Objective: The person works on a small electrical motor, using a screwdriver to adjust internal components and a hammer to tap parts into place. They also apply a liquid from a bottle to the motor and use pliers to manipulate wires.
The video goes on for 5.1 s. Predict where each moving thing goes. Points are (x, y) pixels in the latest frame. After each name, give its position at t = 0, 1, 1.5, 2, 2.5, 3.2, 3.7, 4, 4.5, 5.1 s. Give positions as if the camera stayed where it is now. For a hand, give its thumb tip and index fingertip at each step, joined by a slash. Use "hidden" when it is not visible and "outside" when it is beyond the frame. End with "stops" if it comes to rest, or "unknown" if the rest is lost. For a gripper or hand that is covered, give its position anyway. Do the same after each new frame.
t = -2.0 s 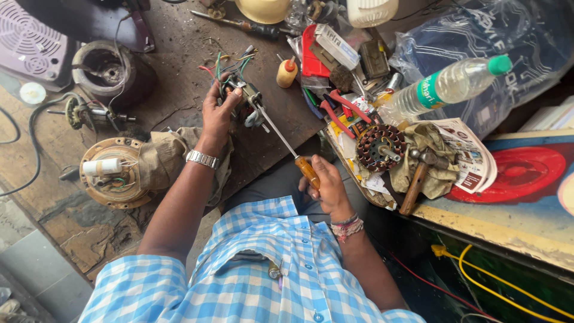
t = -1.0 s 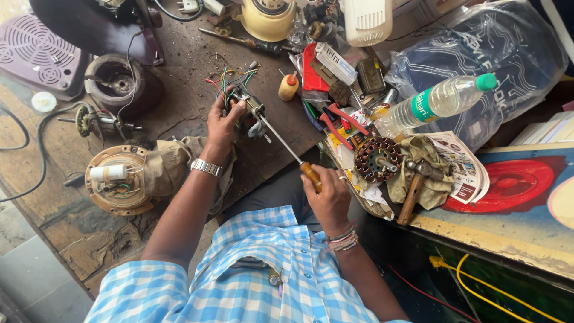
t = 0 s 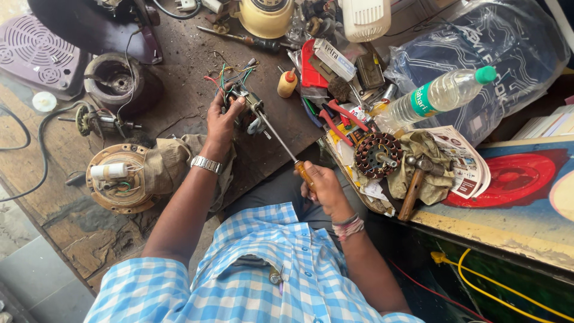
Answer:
right hand: (304, 162)/(293, 171) (308, 173)/(320, 167) (305, 169)/(317, 163) (304, 166)/(302, 166) (308, 162)/(294, 172) (303, 170)/(313, 161) (304, 168)/(304, 164) (306, 174)/(311, 164) (305, 173)/(312, 165) (300, 174)/(307, 163)

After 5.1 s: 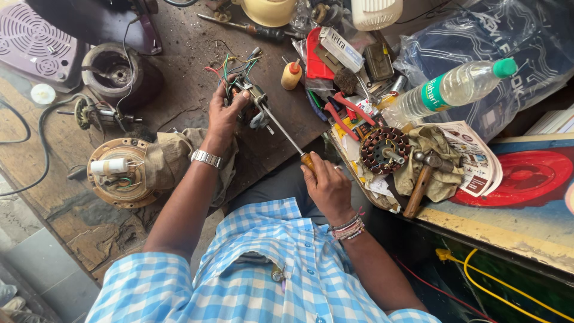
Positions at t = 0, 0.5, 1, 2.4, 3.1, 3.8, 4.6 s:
screwdriver with amber handle: (298, 149) (301, 144) (296, 149) (296, 165) (290, 157) (292, 159) (290, 164)
left hand: (247, 93)/(237, 75) (248, 91)/(238, 72) (248, 95)/(238, 75) (260, 113)/(204, 85) (247, 95)/(226, 84) (257, 94)/(232, 79) (255, 99)/(233, 80)
right hand: (304, 168)/(311, 157) (309, 161)/(317, 148) (301, 167)/(309, 152) (300, 184)/(309, 172) (293, 174)/(303, 158) (296, 175)/(303, 161) (304, 171)/(286, 181)

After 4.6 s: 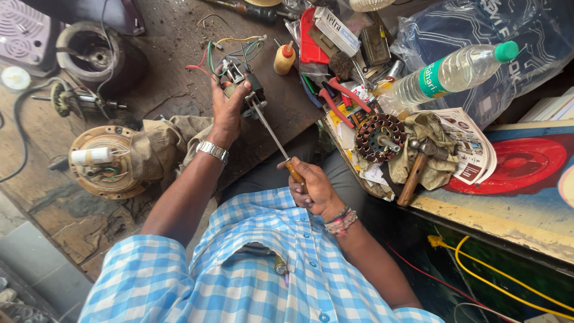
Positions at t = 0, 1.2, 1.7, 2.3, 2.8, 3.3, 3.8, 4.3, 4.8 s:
small electric motor with coloured wires: (241, 86) (221, 85) (226, 85) (232, 80) (236, 84) (227, 82) (229, 83) (237, 90) (247, 86)
screwdriver with amber handle: (283, 153) (285, 145) (283, 142) (283, 141) (279, 141) (276, 141) (274, 142) (300, 149) (286, 92)
left hand: (247, 85)/(223, 64) (184, 74)/(220, 67) (193, 72)/(226, 68) (213, 68)/(233, 65) (220, 69)/(240, 67) (199, 74)/(232, 67) (203, 73)/(233, 68) (223, 85)/(225, 67) (247, 82)/(219, 54)
right hand: (298, 159)/(280, 169) (292, 165)/(299, 150) (289, 162)/(296, 147) (287, 162)/(295, 145) (282, 154)/(285, 146) (278, 153)/(285, 147) (282, 151)/(274, 157) (306, 168)/(304, 163) (292, 121)/(301, 100)

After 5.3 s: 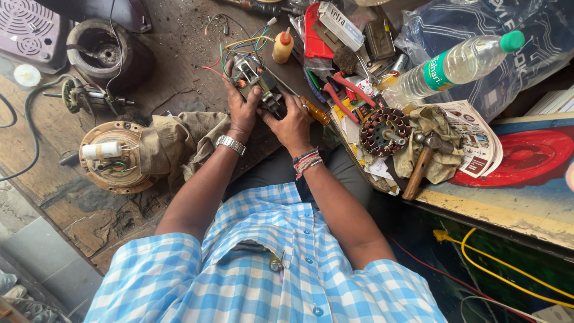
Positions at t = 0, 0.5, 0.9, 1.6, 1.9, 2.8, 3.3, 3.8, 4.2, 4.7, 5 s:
red-handled pliers: (339, 89) (339, 89) (339, 89) (339, 89) (339, 89) (339, 89) (336, 86) (339, 84) (352, 89) (321, 80) (329, 89)
left hand: (262, 83)/(229, 52) (257, 78)/(225, 50) (258, 77)/(225, 50) (259, 78)/(226, 51) (262, 82)/(227, 51) (263, 82)/(229, 52) (261, 83)/(229, 53) (246, 78)/(227, 53) stops
right hand: (256, 109)/(279, 85) (255, 108)/(281, 82) (254, 109)/(282, 84) (251, 107)/(277, 84) (253, 110)/(282, 84) (254, 111)/(282, 87) (329, 94)/(342, 72) (336, 98)/(345, 72) (360, 94)/(351, 84) (318, 98)/(324, 80) (324, 107)/(329, 94)

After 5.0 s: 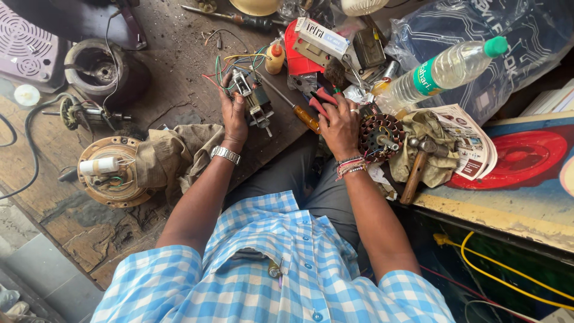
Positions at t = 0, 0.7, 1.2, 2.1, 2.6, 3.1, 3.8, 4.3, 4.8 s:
ball-peen hammer with wooden handle: (416, 167) (416, 167) (419, 167) (353, 125) (290, 118) (313, 111) (309, 145) stops
left hand: (241, 91)/(228, 67) (239, 94)/(228, 69) (238, 99)/(227, 74) (242, 93)/(229, 70) (238, 96)/(228, 71) (227, 93)/(223, 68) (238, 84)/(219, 64) (243, 88)/(218, 65) (242, 89)/(219, 66)
right hand: (320, 115)/(324, 102) (322, 109)/(326, 98) (414, 176)/(437, 162) (344, 137)/(349, 124) (295, 135)/(307, 111) (315, 129)/(325, 106) (255, 123)/(280, 97) (248, 116)/(274, 93) (249, 114)/(273, 88)

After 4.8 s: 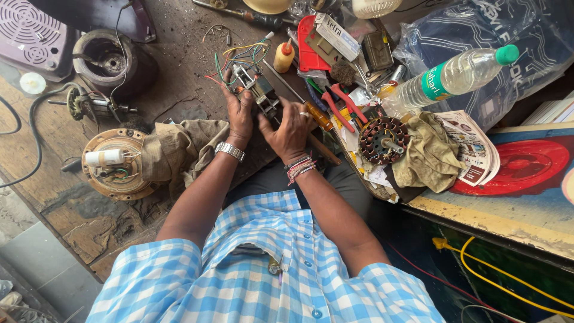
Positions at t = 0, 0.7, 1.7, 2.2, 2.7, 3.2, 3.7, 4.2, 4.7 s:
small oil bottle with red nozzle: (283, 57) (283, 57) (283, 57) (283, 57) (283, 57) (283, 57) (283, 57) (305, 62) (336, 135)
left hand: (249, 87)/(226, 62) (249, 86)/(224, 60) (251, 89)/(229, 65) (250, 88)/(228, 63) (253, 90)/(228, 63) (258, 92)/(231, 64) (261, 92)/(232, 62) (263, 95)/(233, 65) (270, 99)/(235, 65)
right hand: (254, 111)/(280, 87) (256, 117)/(280, 87) (259, 115)/(288, 83) (257, 121)/(287, 88) (255, 121)/(286, 87) (259, 119)/(286, 80) (282, 66)/(305, 37) (295, 63)/(312, 46) (329, 144)/(353, 125)

